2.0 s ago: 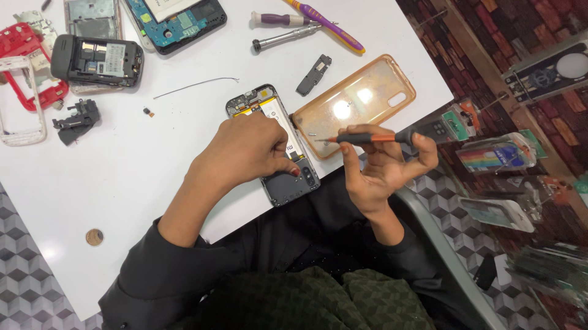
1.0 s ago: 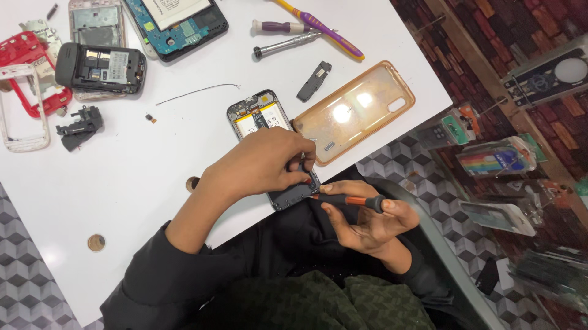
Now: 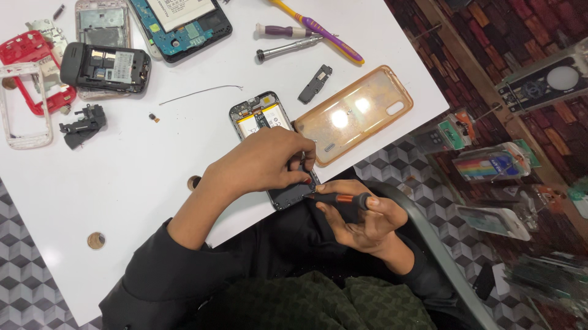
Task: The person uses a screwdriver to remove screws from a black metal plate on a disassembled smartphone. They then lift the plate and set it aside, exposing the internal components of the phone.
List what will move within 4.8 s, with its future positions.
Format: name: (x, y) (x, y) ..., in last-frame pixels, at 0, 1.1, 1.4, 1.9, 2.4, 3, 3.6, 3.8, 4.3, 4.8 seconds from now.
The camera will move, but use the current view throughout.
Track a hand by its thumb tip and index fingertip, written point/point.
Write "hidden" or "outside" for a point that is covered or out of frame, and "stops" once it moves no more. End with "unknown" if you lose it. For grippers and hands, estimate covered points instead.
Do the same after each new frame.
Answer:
black and orange screwdriver: (338, 198) (324, 219) (316, 220) (316, 228) (361, 191) (354, 157) (330, 156) (340, 151) (339, 152) (329, 158)
left hand: (305, 181)/(304, 167) (306, 180)/(303, 168) (306, 183)/(286, 175) (308, 184)/(289, 173) (309, 183)/(289, 173) (302, 183)/(297, 170) stops
right hand: (319, 203)/(364, 197) (302, 219)/(331, 237) (298, 222)/(317, 211) (309, 243)/(309, 215) (332, 200)/(372, 181) (332, 164)/(385, 146) (320, 174)/(350, 148) (341, 162)/(364, 136) (327, 169)/(369, 140) (320, 187)/(349, 157)

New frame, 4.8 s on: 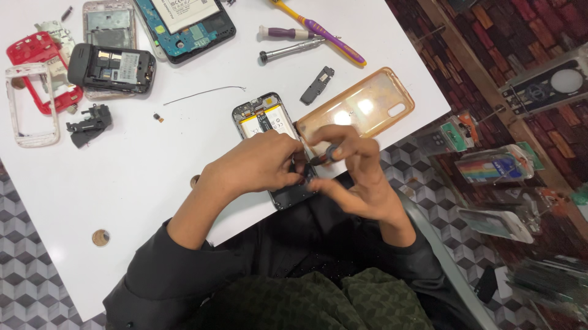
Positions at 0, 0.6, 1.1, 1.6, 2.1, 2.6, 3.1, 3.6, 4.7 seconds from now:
black and orange screwdriver: (322, 159) (347, 159) (340, 155) (340, 155) (334, 157) (341, 161) (327, 175) (323, 185) (315, 180)
left hand: (297, 181)/(295, 172) (296, 182)/(293, 173) (301, 184)/(299, 162) (302, 184)/(299, 161) (301, 185)/(299, 163) (300, 183)/(299, 161) (298, 177)/(300, 161) (298, 177)/(300, 160) (286, 176)/(301, 161)
right hand: (314, 185)/(339, 157) (347, 163)/(375, 149) (340, 159)/(368, 143) (340, 160)/(368, 144) (332, 166)/(362, 148) (336, 167)/(370, 153) (321, 185)/(348, 167) (307, 190)/(340, 178) (317, 195)/(332, 181)

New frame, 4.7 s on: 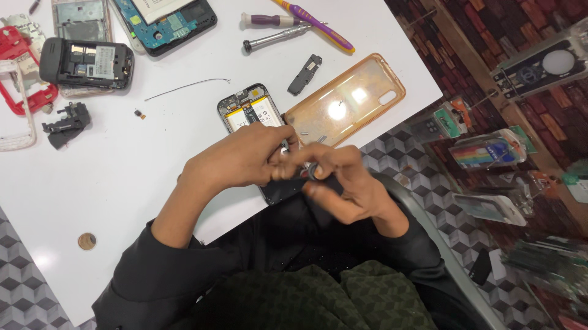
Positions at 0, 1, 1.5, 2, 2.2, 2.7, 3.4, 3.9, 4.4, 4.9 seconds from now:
black and orange screwdriver: (306, 172) (307, 176) (314, 175) (311, 174) (325, 180) (318, 190) (302, 199) (316, 189) (308, 199) (310, 197)
left hand: (278, 169)/(292, 153) (280, 165)/(289, 154) (289, 169)/(292, 150) (288, 169)/(289, 155) (284, 168)/(284, 165) stops
right hand: (310, 188)/(324, 173) (294, 187)/(313, 175) (312, 184)/(325, 176) (303, 182)/(324, 169) (317, 187)/(346, 172) (308, 198)/(333, 186) (293, 218)/(311, 203) (311, 192)/(333, 182) (302, 227)/(320, 200) (312, 202)/(317, 197)

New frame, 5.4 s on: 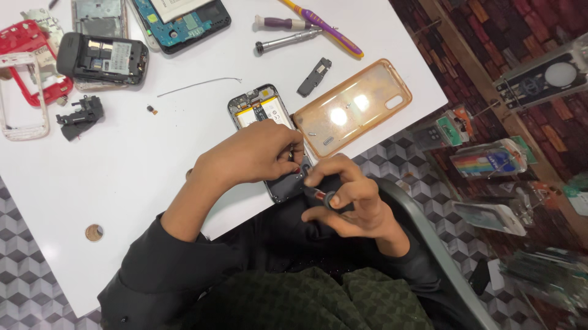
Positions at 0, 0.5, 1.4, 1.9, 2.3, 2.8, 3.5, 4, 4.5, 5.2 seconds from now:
black and orange screwdriver: (319, 194) (328, 179) (313, 186) (294, 197) (295, 195) (296, 187) (302, 176) (296, 188) (299, 187) (295, 167)
left hand: (293, 168)/(291, 162) (285, 186)/(296, 163) (271, 191)/(311, 161) (270, 185)/(314, 160) (278, 170)/(308, 153) (290, 159)/(307, 143) (292, 161)/(308, 151) (287, 156)/(309, 149) (290, 159)/(305, 151) (292, 158)/(308, 146)
right hand: (309, 216)/(335, 199) (329, 184)/(352, 170) (307, 193)/(332, 180) (286, 203)/(298, 196) (299, 203)/(300, 201) (288, 208)/(298, 179) (301, 187)/(314, 167) (288, 217)/(303, 188) (301, 196)/(302, 183) (288, 177)/(318, 154)

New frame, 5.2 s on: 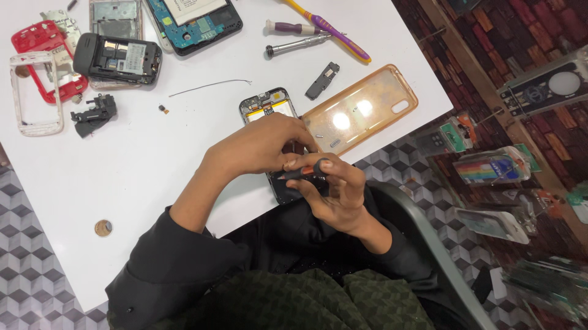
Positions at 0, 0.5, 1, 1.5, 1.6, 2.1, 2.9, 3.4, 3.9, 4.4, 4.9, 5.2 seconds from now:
black and orange screwdriver: (301, 172) (287, 170) (275, 179) (282, 174) (285, 175) (335, 167) (327, 176) (323, 171) (317, 182) (311, 201) (321, 198) (318, 194)
black metal phone plate: (292, 185) (292, 185) (292, 185) (292, 185) (292, 185) (292, 185) (292, 185) (292, 185) (292, 185) (300, 180) (303, 175) (295, 173)
left hand: (298, 163)/(314, 152) (296, 163)/(305, 149) (295, 158)/(304, 146) (289, 159)/(309, 144) (294, 159)/(308, 146) (304, 160)/(310, 154) (307, 165)/(311, 157) (303, 165)/(308, 157) (303, 163)/(314, 155) (309, 160)/(314, 152) (307, 149)/(316, 139) (289, 154)/(312, 148)
right hand: (294, 183)/(324, 161) (279, 180)/(302, 159) (279, 180)/(277, 176) (279, 189)/(293, 174) (290, 180)/(291, 175) (339, 202)/(354, 176) (316, 197)/(315, 181) (308, 201)/(309, 171) (308, 197)/(316, 186) (318, 188)/(316, 187) (321, 182)/(333, 191) (315, 183)/(327, 190)

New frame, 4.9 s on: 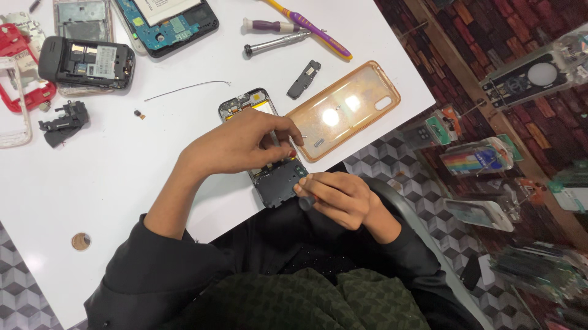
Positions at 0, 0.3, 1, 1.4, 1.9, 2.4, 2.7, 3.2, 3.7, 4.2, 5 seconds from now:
black and orange screwdriver: (308, 199) (305, 196) (315, 179) (324, 165) (326, 159) (349, 159) (336, 144) (328, 140) (316, 136) (314, 151) (321, 152)
black metal phone plate: (280, 183) (278, 181) (281, 181) (285, 179) (286, 176) (286, 176) (286, 177) (287, 176) (288, 176) (290, 177) (293, 177)
left hand: (291, 151)/(300, 140) (274, 156)/(297, 149) (273, 209)/(301, 161) (278, 204)/(299, 158) (277, 200)/(303, 147) (274, 200)/(299, 141) (279, 200)/(302, 138) (279, 200)/(300, 142) (285, 199)/(313, 130) (281, 200)/(303, 147) (283, 203)/(307, 149)
right hand: (307, 183)/(319, 192) (300, 184)/(313, 192) (291, 190)/(304, 180) (295, 194)/(311, 165) (294, 192)/(311, 156) (346, 175)/(353, 169) (330, 149)/(367, 130) (315, 150)/(354, 129) (310, 153)/(334, 128) (306, 161)/(326, 146) (308, 173)/(339, 149)

